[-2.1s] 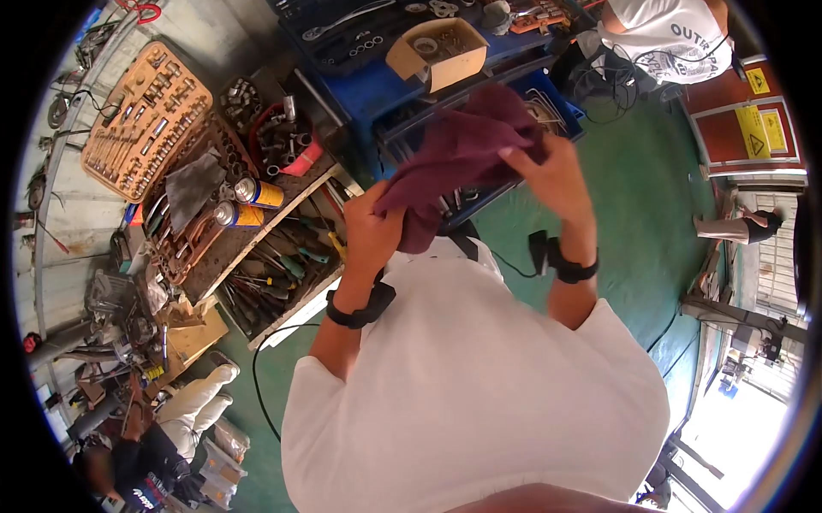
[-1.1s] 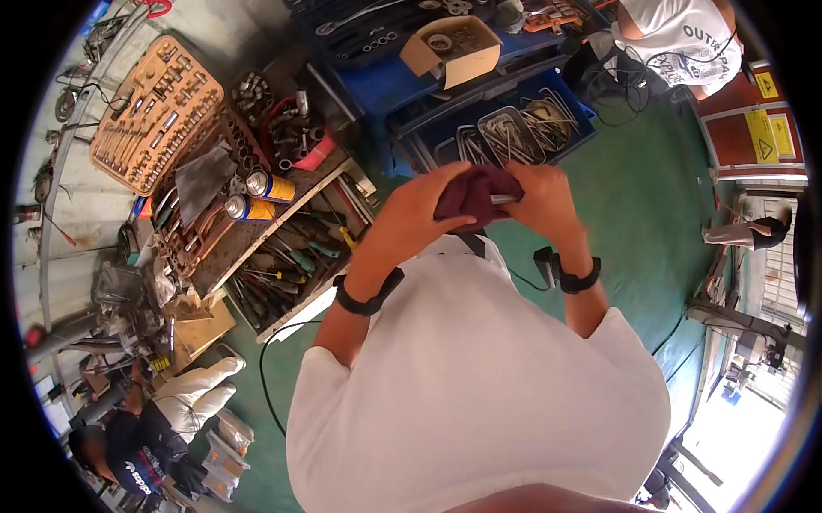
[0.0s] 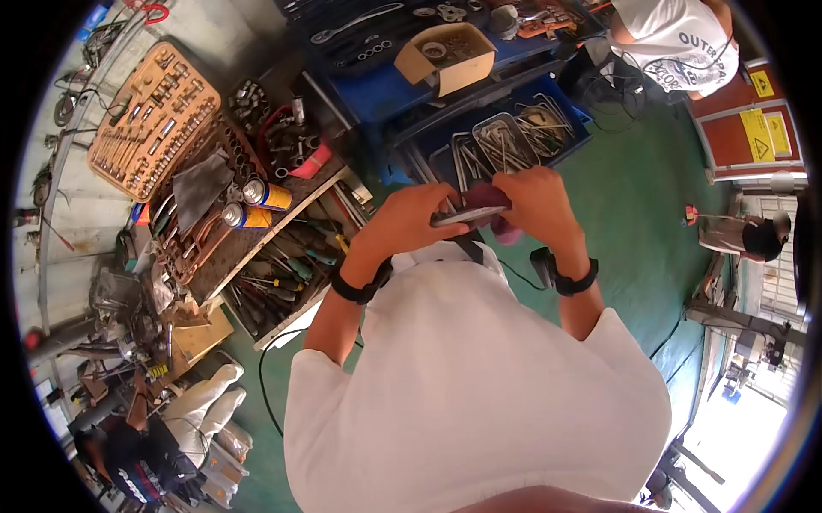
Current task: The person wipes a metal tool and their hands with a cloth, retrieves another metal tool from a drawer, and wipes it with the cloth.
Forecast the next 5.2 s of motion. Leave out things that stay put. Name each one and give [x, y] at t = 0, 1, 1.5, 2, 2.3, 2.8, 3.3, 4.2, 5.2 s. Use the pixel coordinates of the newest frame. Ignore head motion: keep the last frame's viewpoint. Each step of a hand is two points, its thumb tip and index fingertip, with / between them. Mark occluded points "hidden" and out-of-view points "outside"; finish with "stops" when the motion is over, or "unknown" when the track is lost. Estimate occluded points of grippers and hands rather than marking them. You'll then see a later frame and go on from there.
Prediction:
maroon cloth: [491, 208] [454, 170] [445, 206] [493, 158] [483, 161] [472, 180] [484, 169] [422, 218] [443, 215]
large silver hex key: [467, 215] [471, 177] [492, 160] [512, 146] [503, 149] [491, 163] [519, 173] [485, 209] [494, 194]
left hand: [461, 228]/[452, 203] [447, 207]/[447, 194] [443, 225]/[436, 212] [457, 220]/[440, 177] [466, 205]/[450, 170] [448, 204]/[432, 165] [449, 222]/[439, 188] [442, 233]/[426, 193] [447, 245]/[440, 197]
right hand: [505, 205]/[506, 192] [477, 246]/[464, 210] [457, 221]/[445, 180] [506, 155]/[507, 140] [494, 159]/[491, 139] [491, 168]/[483, 148] [474, 183]/[488, 156] [439, 225]/[439, 188] [450, 222]/[453, 176]

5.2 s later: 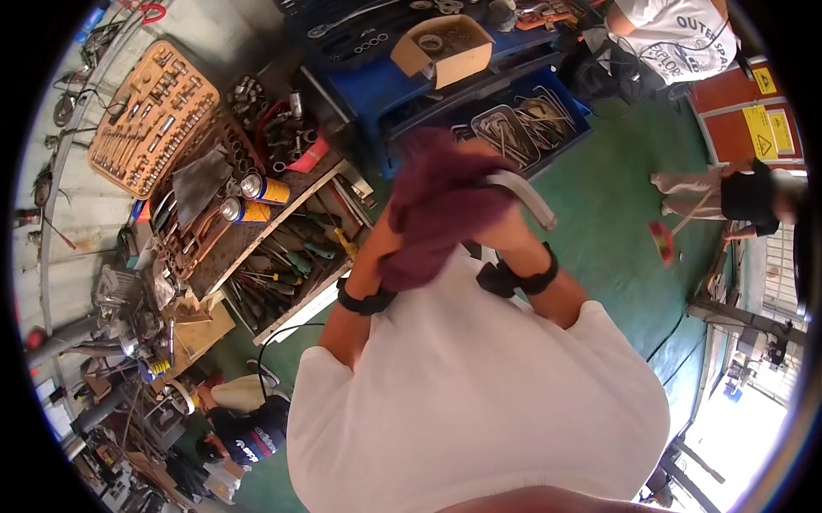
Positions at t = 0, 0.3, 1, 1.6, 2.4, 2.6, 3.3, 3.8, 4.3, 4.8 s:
maroon cloth: [437, 205] [474, 185] [448, 136] [451, 154] [463, 228] [458, 164] [466, 177] [462, 225] [459, 153] [464, 151]
large silver hex key: [488, 183] [510, 181] [460, 143] [451, 165] [428, 211] [444, 182] [440, 194] [434, 216] [455, 178] [468, 158]
left hand: [442, 236]/[434, 188] [447, 234]/[443, 181] [461, 203]/[457, 187] [435, 218]/[438, 203] [406, 238]/[413, 233] [428, 215]/[423, 232] [432, 217]/[432, 240] [411, 235]/[409, 252] [444, 213]/[451, 218] [439, 205]/[422, 177]
right hand: [442, 212]/[445, 165] [461, 174]/[468, 146] [459, 95]/[470, 76] [465, 125]/[484, 103] [478, 240]/[469, 205] [449, 150]/[467, 128] [471, 163]/[481, 141] [473, 235]/[459, 202] [459, 128]/[482, 108] [474, 120]/[495, 96]

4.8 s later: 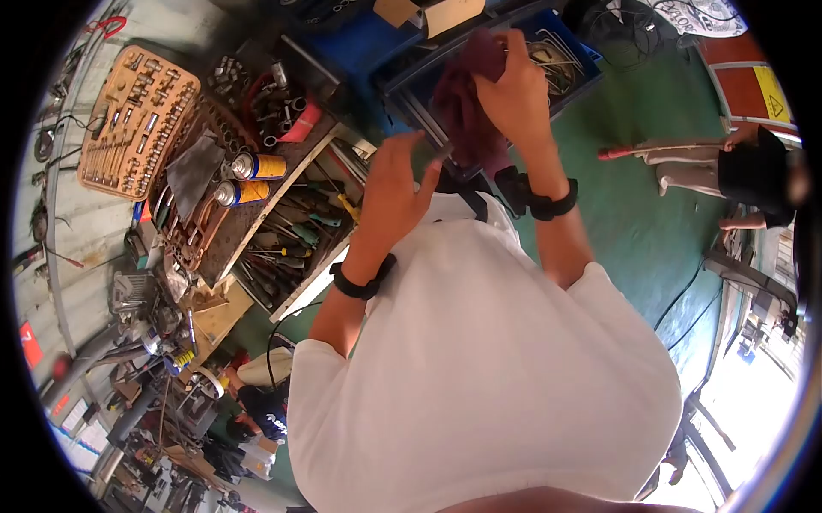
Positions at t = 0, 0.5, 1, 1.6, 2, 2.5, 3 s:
maroon cloth: [465, 103] [471, 109] [467, 123] [464, 137] [466, 165] [496, 250] [565, 220]
large silver hex key: [470, 110] [460, 107] [466, 113] [476, 123] [462, 141] [475, 255] [451, 219]
left hand: [441, 164]/[420, 135] [446, 153]/[423, 135] [456, 163]/[441, 146] [469, 170]/[444, 138] [436, 188]/[417, 149] [478, 261]/[470, 252] [422, 244]/[414, 248]
right hand: [472, 66]/[495, 39] [494, 113]/[482, 70] [473, 127]/[467, 112] [465, 149]/[455, 133] [470, 177]/[467, 153] [501, 258]/[495, 244] [567, 224]/[560, 213]

